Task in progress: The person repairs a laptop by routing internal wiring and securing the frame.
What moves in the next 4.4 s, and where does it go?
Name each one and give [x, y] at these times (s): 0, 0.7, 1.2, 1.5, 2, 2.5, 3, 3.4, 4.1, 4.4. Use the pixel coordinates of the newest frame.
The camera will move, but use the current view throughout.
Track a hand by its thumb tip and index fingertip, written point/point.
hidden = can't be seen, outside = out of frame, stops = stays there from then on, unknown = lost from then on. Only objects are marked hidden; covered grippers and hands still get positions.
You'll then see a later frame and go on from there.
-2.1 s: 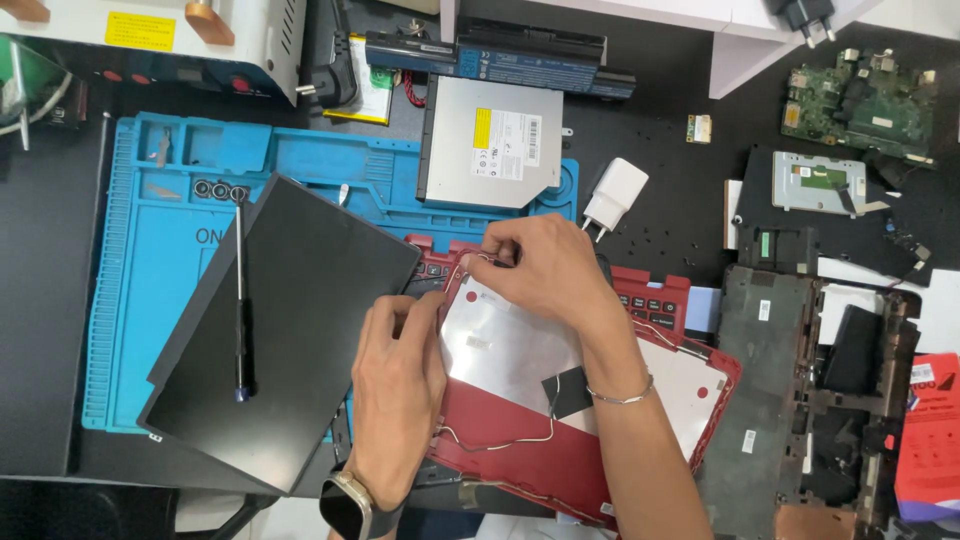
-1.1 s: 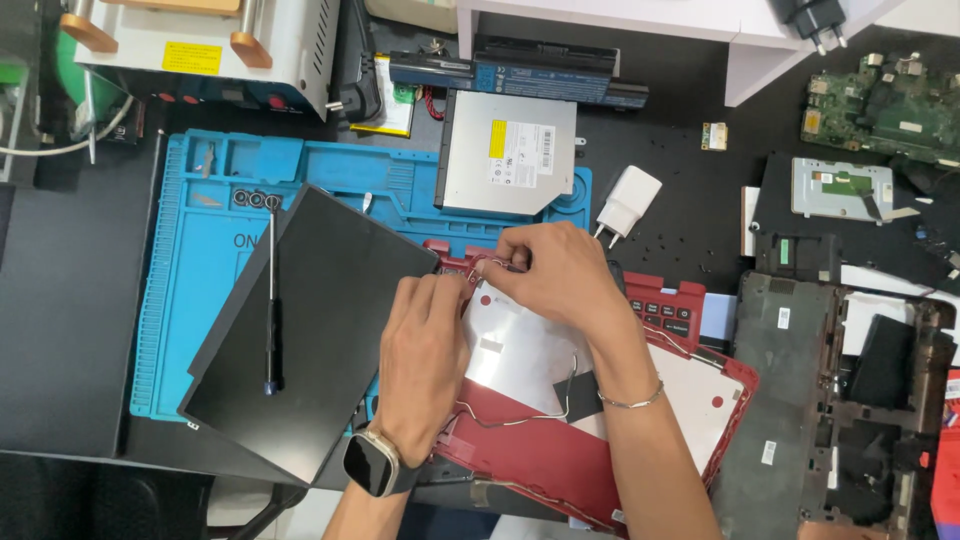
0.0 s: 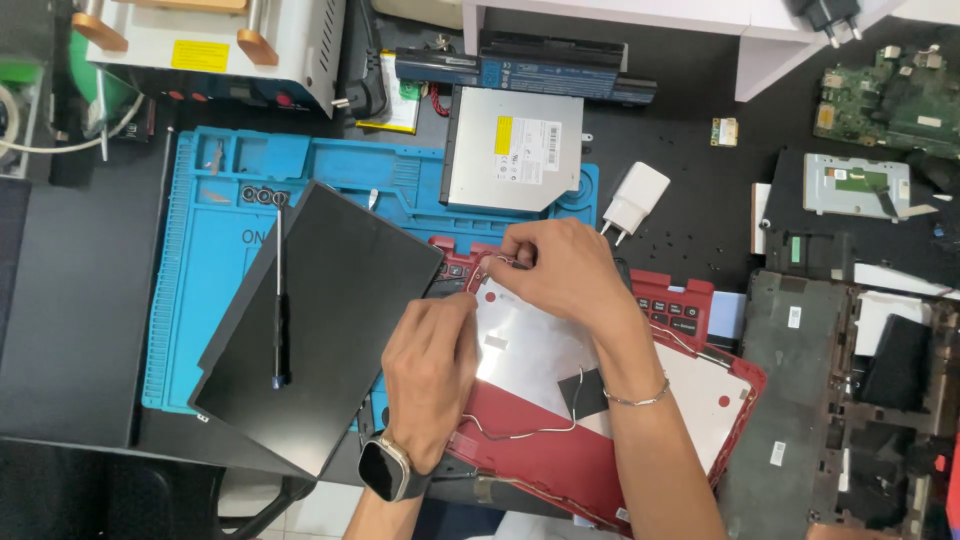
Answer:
thin white antenna wire: [471, 288] [461, 298] [461, 300] [466, 303] [488, 293] [480, 287] [483, 290] [482, 290] [488, 299] [484, 302]
left hand: [466, 315]/[471, 304] [447, 332]/[452, 310] [438, 325]/[448, 303] [447, 328]/[458, 312] [469, 325]/[474, 315] [469, 299]/[470, 276] [507, 266]/[500, 265] [506, 267]/[496, 268] [510, 274]/[500, 272] [506, 280]/[502, 269]
right hand: [490, 268]/[515, 269] [483, 274]/[528, 268] [498, 294]/[512, 259] [510, 294]/[515, 257] [515, 295]/[523, 264] [515, 295]/[528, 267] [517, 294]/[528, 268] [518, 295]/[529, 268] [524, 275]/[528, 264] [527, 275]/[526, 264]

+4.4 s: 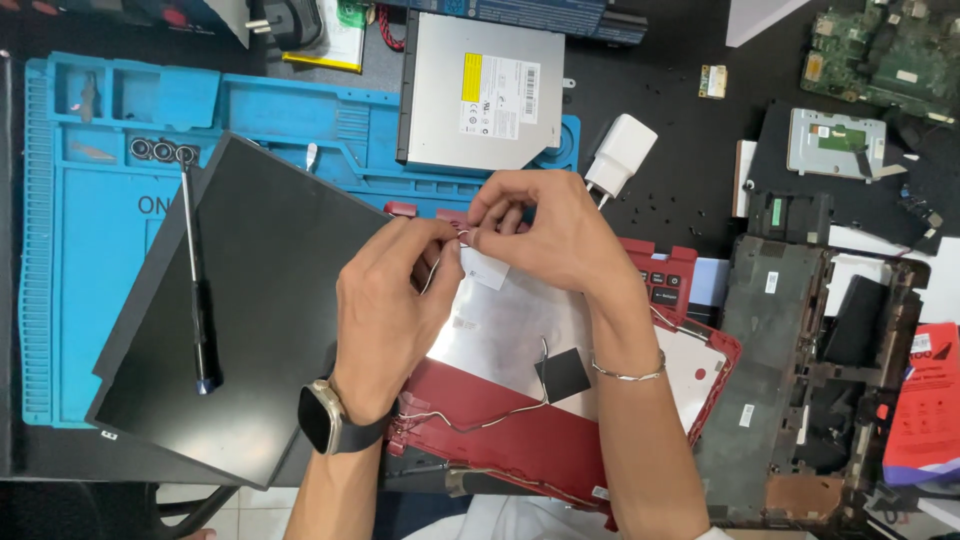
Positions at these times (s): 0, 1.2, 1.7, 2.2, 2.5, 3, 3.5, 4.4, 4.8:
thin white antenna wire: [430, 273] [420, 257] [421, 253] [451, 225] [451, 230] [453, 227] [450, 240] [443, 244] [440, 248]
left hand: [455, 247]/[451, 234] [438, 228]/[434, 221] [443, 218]/[437, 210] [445, 227]/[440, 223] [443, 248]/[448, 224] [431, 264]/[449, 230] [434, 263]/[459, 230] [418, 277]/[438, 243] [410, 279]/[429, 241]
right hand: [481, 238]/[479, 225] [472, 234]/[472, 218] [463, 233]/[463, 216] [466, 231]/[466, 214] [464, 228]/[460, 215] [475, 216]/[457, 209] [465, 231]/[461, 216] [456, 234]/[465, 221] [454, 233]/[465, 220]

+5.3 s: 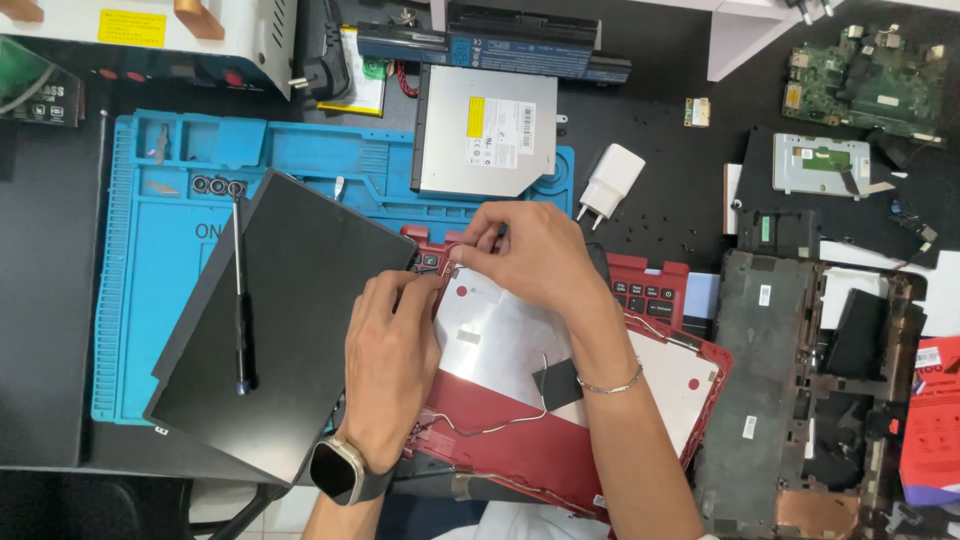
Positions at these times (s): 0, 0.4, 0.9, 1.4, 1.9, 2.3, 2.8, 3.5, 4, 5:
left hand: [429, 306]/[436, 280] [430, 309]/[437, 280] [427, 313]/[432, 276] [422, 317]/[425, 277] [430, 319]/[430, 288] [430, 328]/[435, 274] [426, 326]/[432, 288] [422, 347]/[429, 302] [409, 342]/[419, 295] [413, 330]/[431, 294]
right hand: [457, 258]/[472, 246] [458, 257]/[473, 247] [450, 256]/[470, 247] [445, 255]/[465, 246] [445, 260]/[465, 247] [444, 265]/[474, 248] [437, 261]/[467, 245] [433, 260]/[463, 247] [440, 263]/[470, 248] [445, 276]/[473, 251]

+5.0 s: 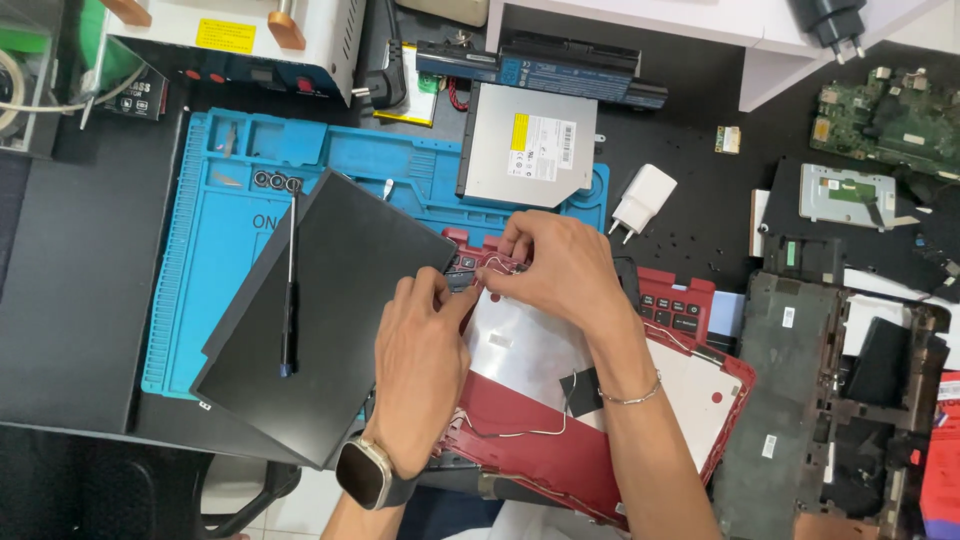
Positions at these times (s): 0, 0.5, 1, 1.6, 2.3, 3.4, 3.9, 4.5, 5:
thin white antenna wire: [475, 288] [471, 293] [467, 297] [468, 299] [469, 306] [466, 327] [462, 340] stops
left hand: [453, 327]/[473, 294] [459, 313]/[465, 298] [457, 318]/[455, 305] [454, 315]/[452, 300] [447, 348]/[459, 315] [447, 356]/[457, 330] [446, 371]/[451, 352] [447, 383]/[452, 350] [444, 383]/[451, 353]
right hand: [485, 279]/[512, 258] [483, 276]/[514, 256] [483, 278]/[511, 260] [484, 276]/[513, 260] [486, 277]/[514, 259] [477, 334]/[511, 266] [472, 335]/[509, 265] [473, 333]/[503, 265] [476, 334]/[491, 293]

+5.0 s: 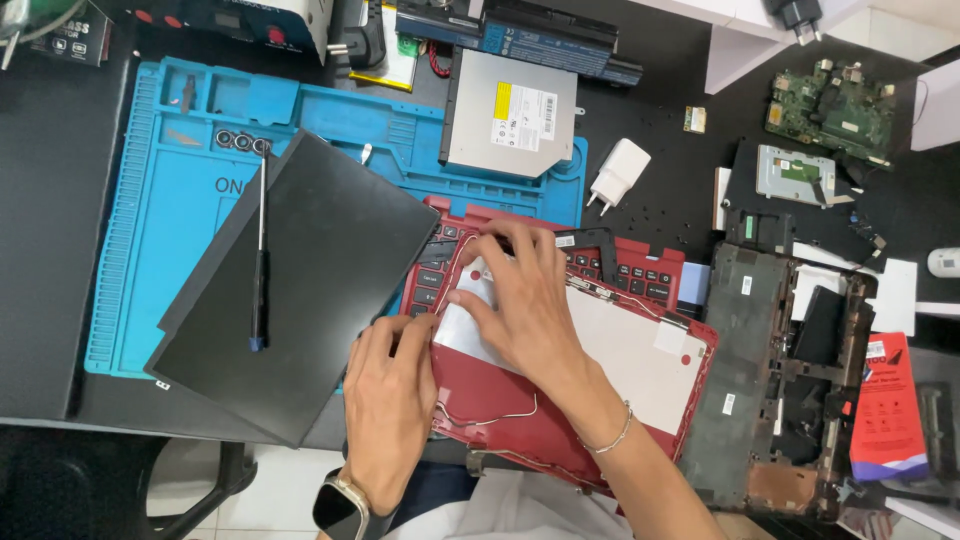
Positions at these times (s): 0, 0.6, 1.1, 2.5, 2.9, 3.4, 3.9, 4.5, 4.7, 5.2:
thin white antenna wire: [441, 306] [439, 310] [440, 312] [439, 316] [437, 314] [432, 319] [429, 320] stops
left hand: [423, 349]/[430, 318] [423, 350]/[428, 316] [426, 357]/[434, 317] [426, 338]/[429, 327] [429, 355]/[433, 323] [425, 347]/[424, 330] [426, 353]/[425, 336] [418, 345]/[414, 335] stops
right hand: [454, 299]/[470, 258] [461, 308]/[465, 273] [465, 312]/[453, 296] [463, 318]/[438, 305] [463, 319]/[436, 305] [458, 318]/[436, 306] [456, 318]/[432, 308] [455, 316]/[434, 304] [454, 314]/[441, 300] [453, 316]/[443, 306]

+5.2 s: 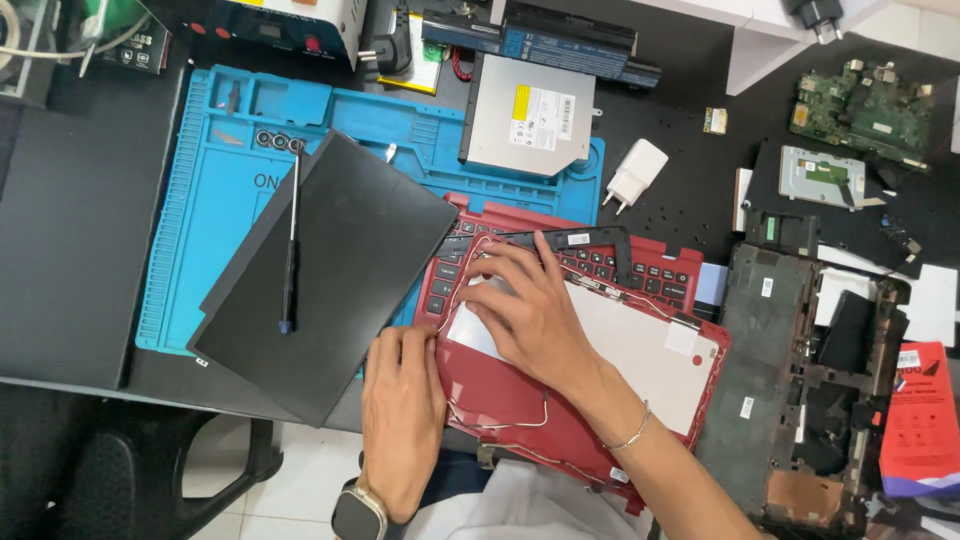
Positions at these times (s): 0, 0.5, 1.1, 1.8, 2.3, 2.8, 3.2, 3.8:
thin white antenna wire: [444, 316] [444, 320] [444, 321] [449, 327] [444, 334] [442, 336] stops
left hand: [430, 347]/[431, 328] [430, 359]/[430, 335] [428, 374]/[437, 333] [439, 398]/[446, 337] [440, 382]/[440, 353] [431, 386]/[433, 353] [431, 396]/[433, 353] [424, 369]/[424, 352]
right hand: [474, 311]/[465, 300] [469, 318]/[462, 302] [464, 338]/[465, 301] [462, 327]/[470, 302] [456, 330]/[467, 302] [458, 334]/[466, 303] [454, 337]/[469, 302] [448, 339]/[469, 304]

